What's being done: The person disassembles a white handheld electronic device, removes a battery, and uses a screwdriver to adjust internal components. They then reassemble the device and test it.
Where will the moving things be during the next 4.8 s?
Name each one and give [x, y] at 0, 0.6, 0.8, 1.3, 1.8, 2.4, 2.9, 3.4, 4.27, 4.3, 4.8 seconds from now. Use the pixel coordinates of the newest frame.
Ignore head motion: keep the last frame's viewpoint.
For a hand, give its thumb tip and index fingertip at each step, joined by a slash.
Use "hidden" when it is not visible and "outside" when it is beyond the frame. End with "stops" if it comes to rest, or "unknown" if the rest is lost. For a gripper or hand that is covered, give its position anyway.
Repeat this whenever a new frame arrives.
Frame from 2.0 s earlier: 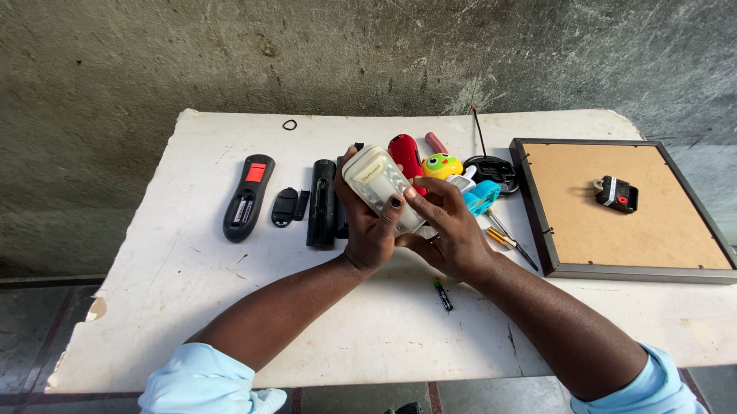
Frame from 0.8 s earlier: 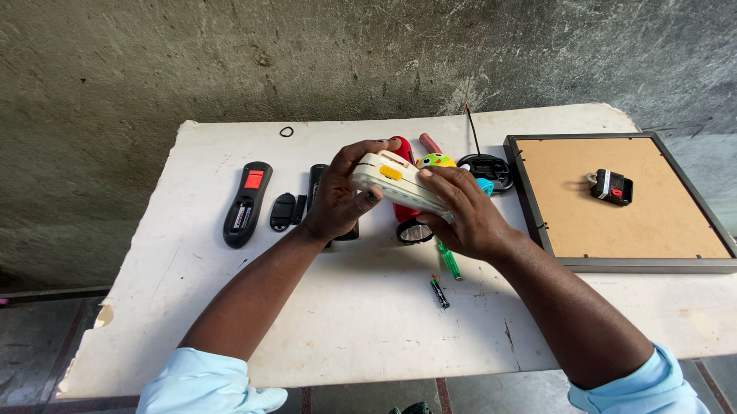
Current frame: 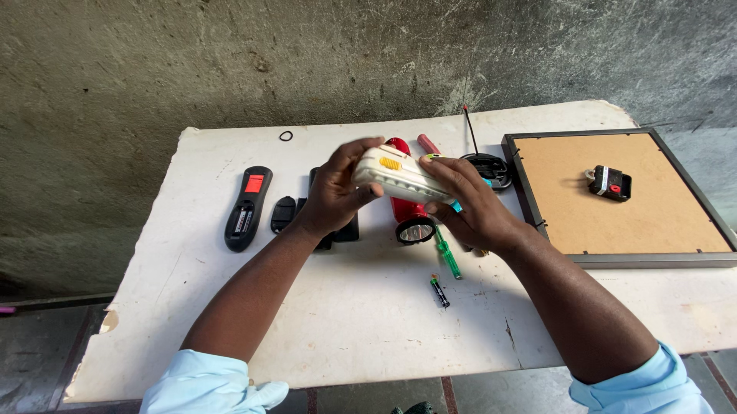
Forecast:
white rechargeable LED lamp: [403, 179] [415, 193] [411, 205] [410, 203] [411, 204] [401, 182] [399, 181] [398, 180] [401, 180] [400, 180] [397, 186]
clear plastic lamp cover: [402, 190] [417, 181] [419, 191] [415, 188] [414, 188] [403, 172] [403, 172] [402, 171] [407, 171] [406, 171] [401, 175]
left hand: [379, 193]/[380, 143] [402, 224]/[397, 154] [399, 255]/[400, 185] [404, 237]/[382, 186] [408, 235]/[383, 185] [395, 212]/[368, 141] [389, 194]/[371, 133] [382, 191]/[369, 138] [392, 194]/[371, 140] [392, 194]/[371, 141] [397, 204]/[371, 149]
right hand: [427, 211]/[424, 163] [456, 163]/[427, 176] [448, 170]/[420, 187] [417, 248]/[432, 176] [416, 235]/[431, 178] [420, 206]/[423, 169] [412, 208]/[418, 171] [410, 207]/[416, 171] [420, 200]/[416, 170] stops

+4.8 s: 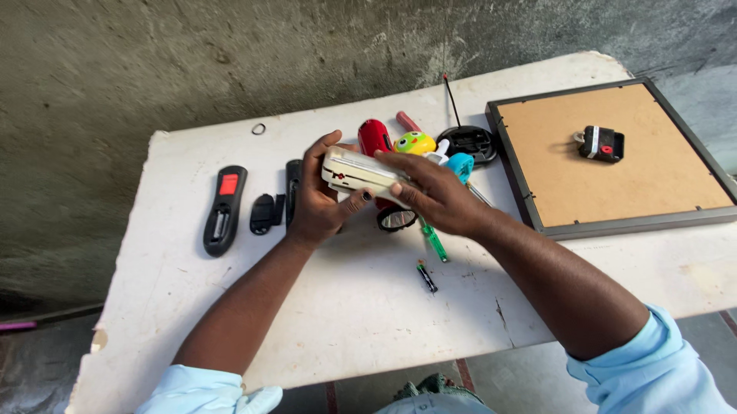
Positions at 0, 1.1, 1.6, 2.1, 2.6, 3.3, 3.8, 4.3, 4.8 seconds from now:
green-handled screwdriver: [434, 241] [428, 176] [427, 170] [411, 178] [412, 189] [414, 195] [414, 195] [422, 178] [422, 177]
left hand: [368, 195]/[337, 137] [373, 194]/[331, 164] [373, 194]/[335, 163] [375, 196]/[347, 164] [379, 197]/[348, 166] [379, 198]/[350, 166] [380, 197]/[350, 165] stops
right hand: [393, 188]/[382, 154] [435, 191]/[446, 179] [410, 184]/[401, 168] [402, 181]/[402, 168] [403, 192]/[401, 183] [399, 197]/[397, 190] [400, 197]/[398, 187] [410, 177]/[426, 165] [409, 180]/[423, 168]

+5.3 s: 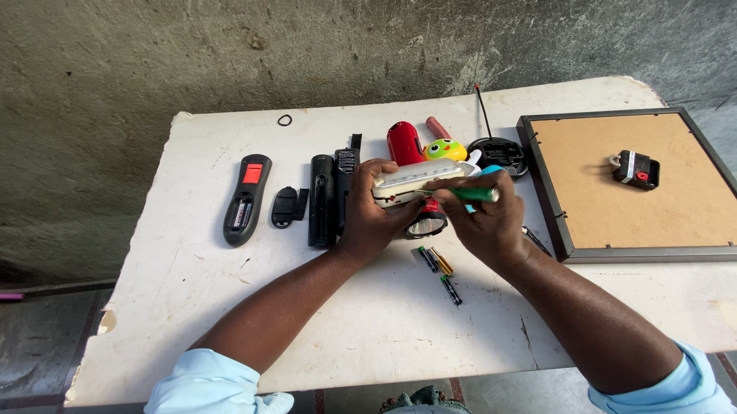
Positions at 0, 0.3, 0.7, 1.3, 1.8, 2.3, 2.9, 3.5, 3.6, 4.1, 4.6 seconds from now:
green-handled screwdriver: [465, 193] [455, 213] [486, 176] [469, 204] [450, 216] [469, 193] [461, 197] [463, 195] [462, 196] [461, 198] [453, 201]
right hand: [439, 193]/[469, 181] [428, 204]/[457, 193] [475, 170]/[485, 168] [443, 201]/[464, 192] [427, 213]/[445, 200] [452, 192]/[470, 180] [446, 198]/[462, 186] [449, 194]/[466, 182] [449, 197]/[465, 189] [445, 196]/[461, 186] [433, 202]/[450, 190]

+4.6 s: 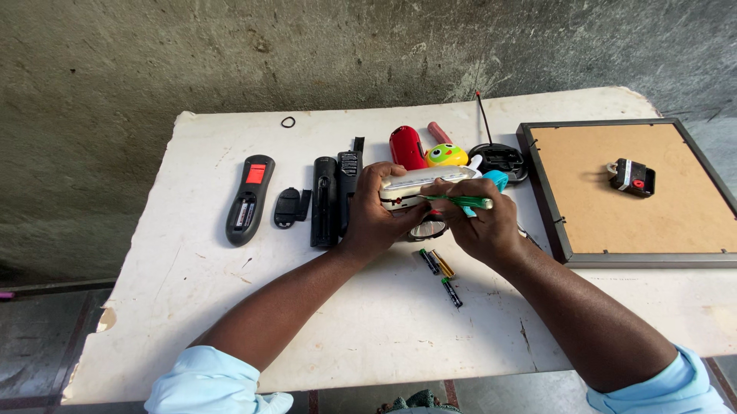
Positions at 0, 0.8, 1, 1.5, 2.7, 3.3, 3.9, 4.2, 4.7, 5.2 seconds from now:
white rechargeable LED lamp: [426, 186] [415, 184] [405, 173] [403, 178] [403, 185] [386, 177] [391, 181] [399, 182] [408, 184] [408, 185]
green-handled screwdriver: [463, 200] [494, 158] [481, 200] [483, 252] [481, 271] stops
clear plastic lamp cover: [428, 177] [431, 173] [427, 165] [426, 173] [429, 186] [447, 175] [464, 228] [466, 262] stops
left hand: [428, 208]/[400, 171] [416, 205]/[392, 172] [407, 194]/[382, 164] [401, 198]/[377, 157] [410, 208]/[384, 136] [393, 191]/[370, 137] [394, 195]/[368, 132] [408, 203]/[375, 129] [412, 205]/[388, 132] [409, 202]/[388, 135]
right hand: [438, 203]/[455, 191] [473, 171]/[481, 180] [457, 213]/[474, 216] [456, 253]/[491, 244] [422, 200]/[428, 178] [440, 182]/[453, 184] [439, 215]/[454, 187] [421, 214]/[430, 166] [415, 223]/[424, 171] [414, 216]/[425, 178]

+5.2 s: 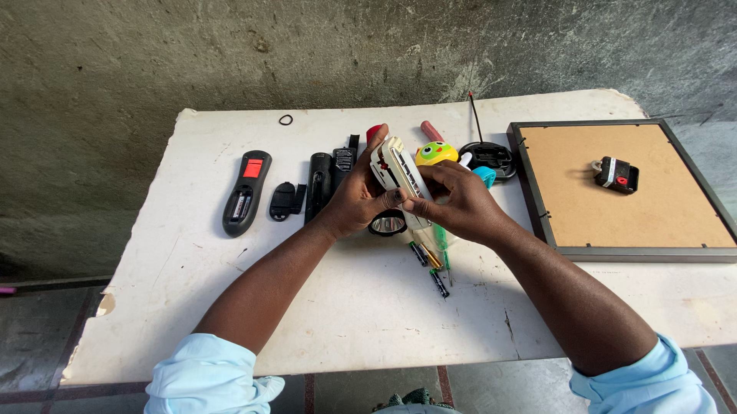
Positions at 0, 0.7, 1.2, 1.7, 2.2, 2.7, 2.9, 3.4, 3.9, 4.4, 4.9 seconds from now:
white rechargeable LED lamp: [400, 178] [395, 171] [396, 178] [398, 178] [406, 177] [404, 178] [406, 180] [407, 182] [405, 184] [411, 185] [413, 188]
left hand: [400, 194]/[382, 130] [385, 184]/[375, 124] [369, 192]/[378, 129] [369, 182]/[371, 126] [380, 185]/[384, 133] [371, 187]/[389, 132] [372, 190]/[392, 135] [369, 188]/[380, 145] [372, 184]/[381, 140] [374, 191]/[377, 183] [373, 197]/[373, 190]
right hand: [405, 208]/[417, 173] [422, 190]/[434, 176] [431, 183]/[423, 168] [404, 210]/[426, 172] [397, 221]/[433, 163] [397, 224]/[433, 162] [399, 226]/[433, 163] [402, 225]/[436, 163] [399, 228]/[433, 164] [403, 225]/[438, 161] [405, 229]/[433, 162]

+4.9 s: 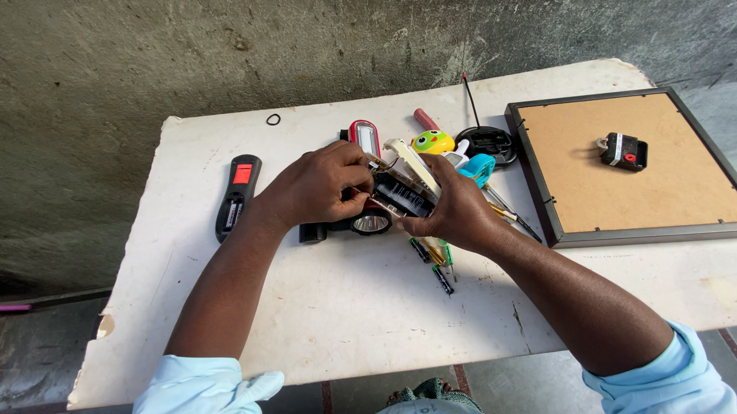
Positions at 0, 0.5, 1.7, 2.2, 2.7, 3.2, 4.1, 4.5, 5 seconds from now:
white rechargeable LED lamp: [403, 184] [406, 184] [399, 172] [400, 170] [400, 172] [400, 173] [398, 174] [399, 174] [401, 169]
left hand: [362, 197]/[361, 189] [372, 201]/[362, 183] [370, 166]/[375, 146] [376, 179]/[375, 146] [377, 178]/[377, 145] [374, 176]/[377, 147] [372, 171]/[374, 149] [359, 162]/[374, 147] [367, 166]/[376, 148]
right hand: [398, 228]/[422, 154] [400, 226]/[423, 154] [397, 219]/[429, 149] [398, 218]/[432, 147] [398, 219]/[431, 149] [399, 219]/[429, 151] [399, 217]/[416, 168] [412, 196]/[416, 166] [411, 191]/[422, 154]

